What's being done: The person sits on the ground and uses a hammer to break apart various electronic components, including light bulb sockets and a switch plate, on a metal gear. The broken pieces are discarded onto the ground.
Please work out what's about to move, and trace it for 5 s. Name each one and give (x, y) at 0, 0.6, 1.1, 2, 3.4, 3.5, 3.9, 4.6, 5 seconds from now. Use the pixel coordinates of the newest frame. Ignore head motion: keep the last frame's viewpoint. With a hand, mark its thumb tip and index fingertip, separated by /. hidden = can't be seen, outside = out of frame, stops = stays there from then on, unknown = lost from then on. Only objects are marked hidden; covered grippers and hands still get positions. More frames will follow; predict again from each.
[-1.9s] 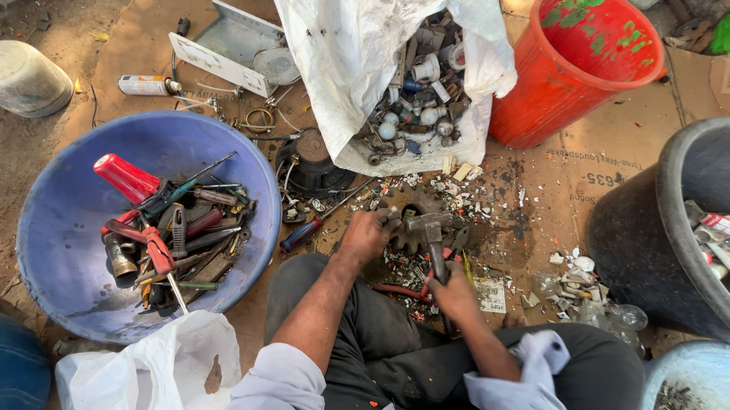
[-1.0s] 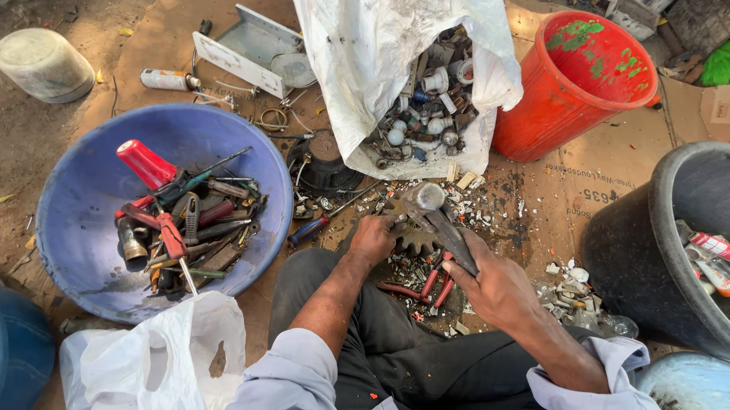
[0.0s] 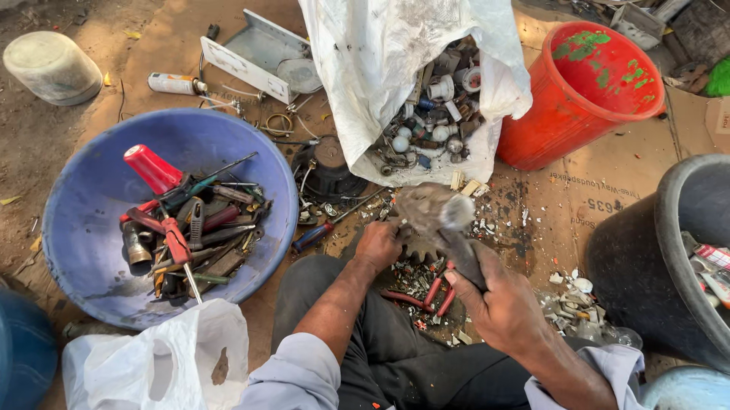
metal hammer: (449, 233) (484, 221) (528, 215) (474, 221) (455, 265) stops
flat rusty metal file: hidden hidden hidden hidden (379, 206) (372, 203) (375, 204) (389, 214) (400, 216)
small metal bulb socket: hidden (416, 225) (415, 224) (414, 226) (415, 225) (415, 225) (415, 229) (405, 236) (407, 230)
left hand: (407, 234)/(407, 227) (409, 234)/(408, 229) (404, 235)/(407, 230) (407, 236)/(406, 231) (386, 206)/(389, 207) (379, 200)/(381, 201) (383, 208)/(379, 208) (396, 216)/(389, 218) (407, 222)/(400, 219)
right hand: (454, 278)/(468, 244) (468, 268)/(482, 244) (494, 269)/(506, 250) (464, 266)/(469, 258) (424, 245)/(419, 247) (423, 242)/(417, 247) (408, 227)/(410, 234) (407, 241)/(409, 232) (406, 242)/(409, 234)

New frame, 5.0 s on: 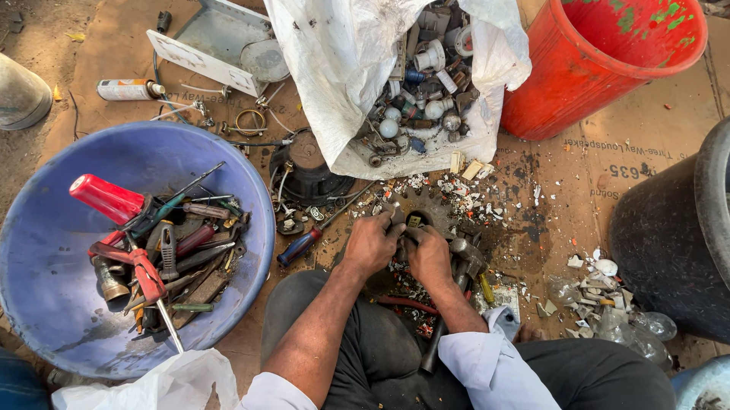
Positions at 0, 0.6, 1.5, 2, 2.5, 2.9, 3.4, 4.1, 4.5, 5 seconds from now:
metal hammer: (455, 290) (455, 290) (479, 320) (449, 289) (442, 281) (497, 305) (485, 291) (422, 326) (418, 325) (417, 315)
flat rusty metal file: (395, 219) (393, 227) hidden hidden hidden hidden hidden (350, 249) stops
small metal bulb socket: (405, 231) (404, 233) (401, 228) (403, 228) (405, 228) (407, 227) (378, 216) hidden hidden hidden
left hand: (403, 225)/(395, 221) (402, 233)/(401, 220) (404, 238)/(401, 227) (402, 236)/(399, 227) (401, 239)/(399, 229) (397, 243)/(398, 231) (376, 215)/(374, 213) (311, 208)/(308, 200) (314, 205)/(308, 203) (332, 220)/(336, 219)
right hand: (406, 241)/(409, 232) (405, 241)/(408, 229) (456, 282)/(457, 284) (441, 273)/(459, 229) (439, 280)/(458, 234) (452, 290)/(469, 240) (471, 290)/(467, 277) (414, 331)/(423, 324) (406, 329)/(421, 324) (423, 292)/(426, 279)

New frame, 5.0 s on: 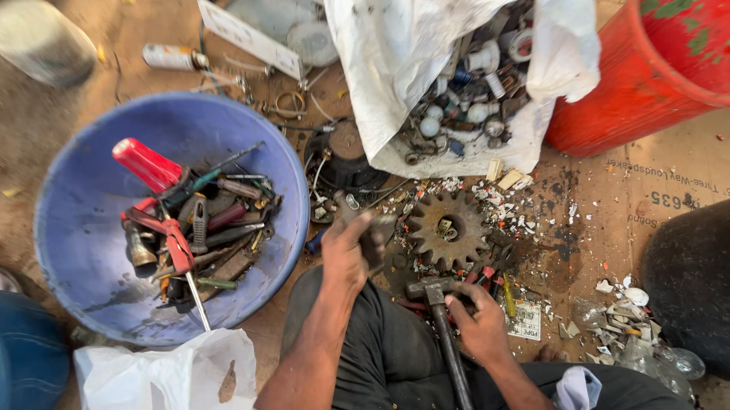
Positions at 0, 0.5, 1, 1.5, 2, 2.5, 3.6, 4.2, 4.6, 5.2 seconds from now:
metal hammer: (443, 325) (443, 325) (443, 325) (443, 325) (443, 325) (443, 325) (464, 332) (470, 252) stops
dark flat metal blade: hidden hidden hidden (381, 280) (414, 283) stops
small brass-tipped bulb base: (382, 222) (407, 220) (425, 253) (487, 280) (477, 275) (457, 270) (433, 236) (428, 232) stops
left hand: (366, 217)/(370, 216) (391, 213)/(398, 212) (421, 244)/(416, 241) (426, 295)/(425, 297) (393, 238)/(389, 237) (434, 240)/(430, 233) (436, 239)/(435, 223) (424, 239)/(429, 224) (423, 238)/(429, 224) (422, 232)/(427, 220)
right hand: (449, 300)/(453, 287) (439, 266)/(442, 252) (432, 260)/(437, 248) (499, 276)/(495, 266) (478, 277)/(476, 264) (453, 277)/(465, 253) (453, 343)/(461, 337) (469, 284)/(490, 252) (467, 284)/(487, 250) (468, 277)/(489, 246)

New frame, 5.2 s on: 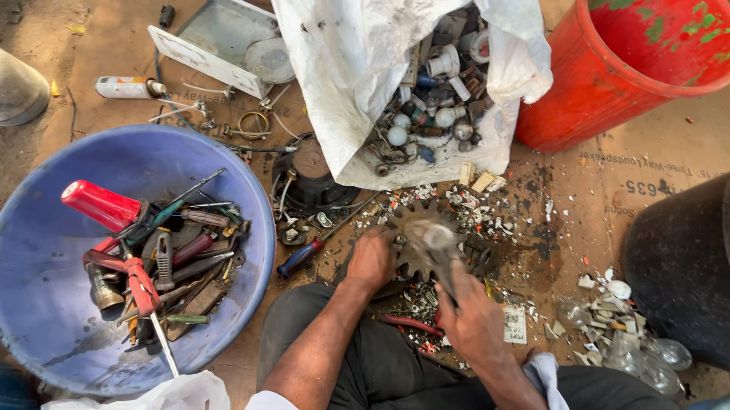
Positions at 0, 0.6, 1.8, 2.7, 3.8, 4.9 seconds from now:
metal hammer: (439, 260) (439, 265) (435, 263) (451, 281) (453, 297) (453, 297)
small brass-tipped bulb base: (399, 240) (401, 247) (396, 239) (397, 237) (389, 260) (396, 273)
left hand: (392, 245)/(397, 232) (401, 250)/(401, 235) (397, 239)/(397, 237) (394, 235)/(398, 230) (375, 253)/(386, 258) (380, 278)/(388, 261)
right hand: (438, 288)/(456, 255) (438, 298)/(456, 268) (435, 295)/(452, 262) (438, 295)/(442, 282) (458, 307)/(449, 289) (447, 320)/(447, 302)

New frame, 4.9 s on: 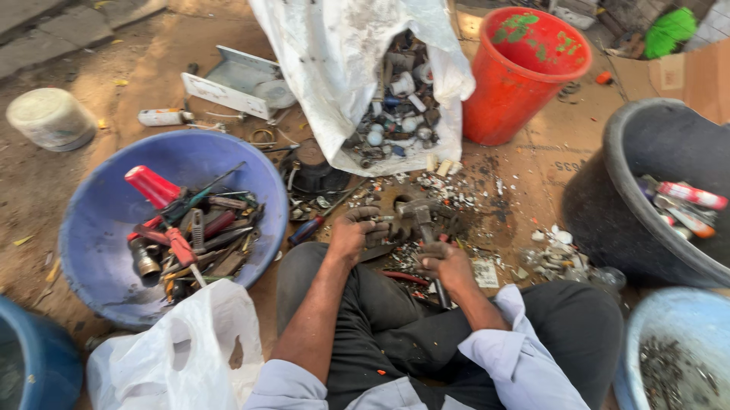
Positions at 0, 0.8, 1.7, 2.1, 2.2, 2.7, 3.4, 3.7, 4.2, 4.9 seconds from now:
metal hammer: (428, 239) (428, 239) (428, 239) (428, 239) (428, 239) (425, 233) (436, 225) stops
left hand: (371, 222)/(376, 212) (338, 200)/(345, 192) (308, 200)/(303, 193) (309, 195)/(302, 189) (315, 191)/(307, 186) (338, 173)/(334, 170) (350, 190)/(348, 196) (351, 188)/(350, 196) (353, 194)/(350, 200) (352, 201)/(350, 204)
right hand: (427, 260)/(425, 247) (387, 240)/(383, 235) (557, 275)/(559, 269) (640, 341)/(651, 341) (601, 299)/(611, 292) (417, 248)/(422, 247) (425, 240)/(429, 240) stops

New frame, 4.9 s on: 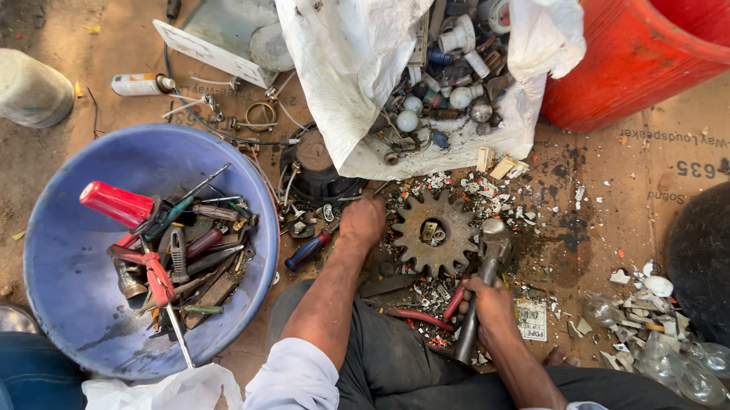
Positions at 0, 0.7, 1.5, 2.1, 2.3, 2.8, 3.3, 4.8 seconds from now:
metal hammer: (486, 273) (479, 271) (466, 270) stops
white woven sack of bulb scrap: (422, 84) (416, 60) (413, 57) (416, 56) (417, 54) (416, 56) (419, 39) (419, 39)
left hand: (375, 206)/(372, 208) (401, 187)/(379, 164) (386, 174)/(367, 147) (395, 169)/(377, 139) (400, 171)/(379, 137) (400, 173)/(386, 144) (413, 194)/(407, 194) (409, 187)/(397, 189)
right hand: (466, 282)/(471, 279) (457, 287)/(487, 269) (458, 282)/(475, 263) (461, 276)/(470, 260) (456, 212)/(457, 202) (443, 159)/(442, 155) (433, 168)/(428, 169) outside

